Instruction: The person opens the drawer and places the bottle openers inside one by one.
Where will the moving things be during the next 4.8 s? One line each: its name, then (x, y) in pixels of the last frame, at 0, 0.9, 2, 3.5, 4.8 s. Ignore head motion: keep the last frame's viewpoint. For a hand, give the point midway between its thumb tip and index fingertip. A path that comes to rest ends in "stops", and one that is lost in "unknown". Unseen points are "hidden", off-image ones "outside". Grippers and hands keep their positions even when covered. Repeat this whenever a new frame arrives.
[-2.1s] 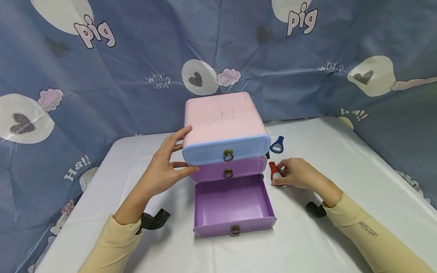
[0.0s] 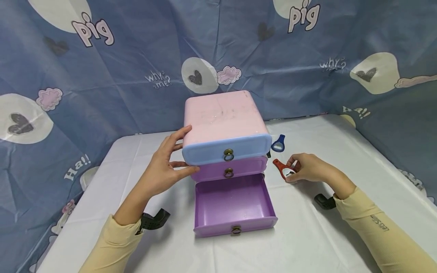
red bottle opener: (284, 170) (292, 163) (294, 166) (253, 188) (228, 205)
right hand: (282, 175) (291, 163) (295, 165) (252, 187) (227, 201)

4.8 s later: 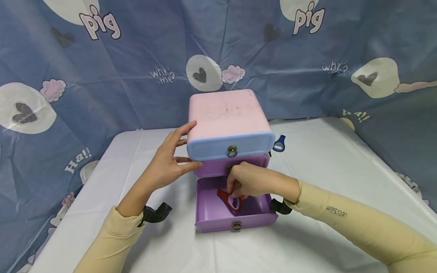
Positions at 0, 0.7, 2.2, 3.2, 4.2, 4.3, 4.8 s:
red bottle opener: (229, 201) (216, 205) stops
right hand: (228, 197) (218, 203) (276, 126) (267, 129) (267, 140) (266, 142) (268, 149)

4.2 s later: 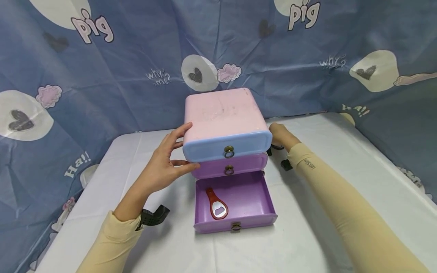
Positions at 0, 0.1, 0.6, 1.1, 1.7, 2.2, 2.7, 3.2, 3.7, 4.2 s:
black bottle opener: (270, 152) (270, 152) (276, 153) (280, 153) (286, 156) (291, 151) (293, 154) (279, 165) (268, 179) (260, 185)
right hand: (266, 138) (265, 140) (267, 148) (273, 149) (279, 147) (284, 141) (286, 143) (273, 154) (261, 168) (252, 175)

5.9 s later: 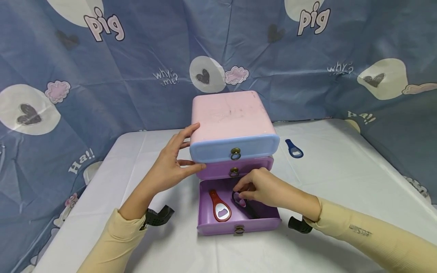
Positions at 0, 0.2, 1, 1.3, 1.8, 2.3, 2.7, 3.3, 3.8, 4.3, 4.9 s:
black bottle opener: (244, 203) (242, 204) (234, 205) stops
right hand: (233, 195) (231, 195) (230, 199) (232, 197) (243, 187) (270, 157) (287, 137) (295, 131) (293, 133) (291, 144) (290, 151)

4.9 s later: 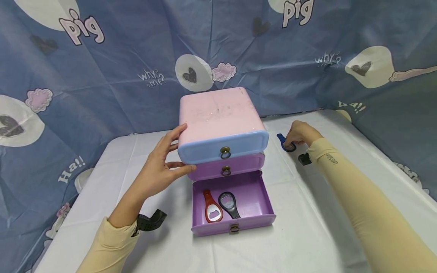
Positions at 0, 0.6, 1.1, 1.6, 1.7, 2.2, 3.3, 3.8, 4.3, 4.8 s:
blue bottle opener: (286, 143) (286, 146) (287, 147) (291, 146) (292, 146) (296, 145) (296, 156) (289, 166) (285, 173) (278, 182)
right hand: (283, 145) (281, 148) (283, 146) (287, 144) (289, 144) (292, 142) (292, 152) (285, 162) (281, 170) (274, 179)

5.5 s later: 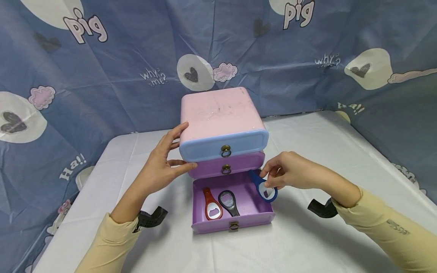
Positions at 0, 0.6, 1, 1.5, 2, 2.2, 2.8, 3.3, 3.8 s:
blue bottle opener: (264, 187) (253, 191) (249, 195) (247, 198) stops
right hand: (259, 184) (249, 189) (244, 192) (241, 194) (241, 195) (241, 195) (244, 192) (243, 215) (238, 247)

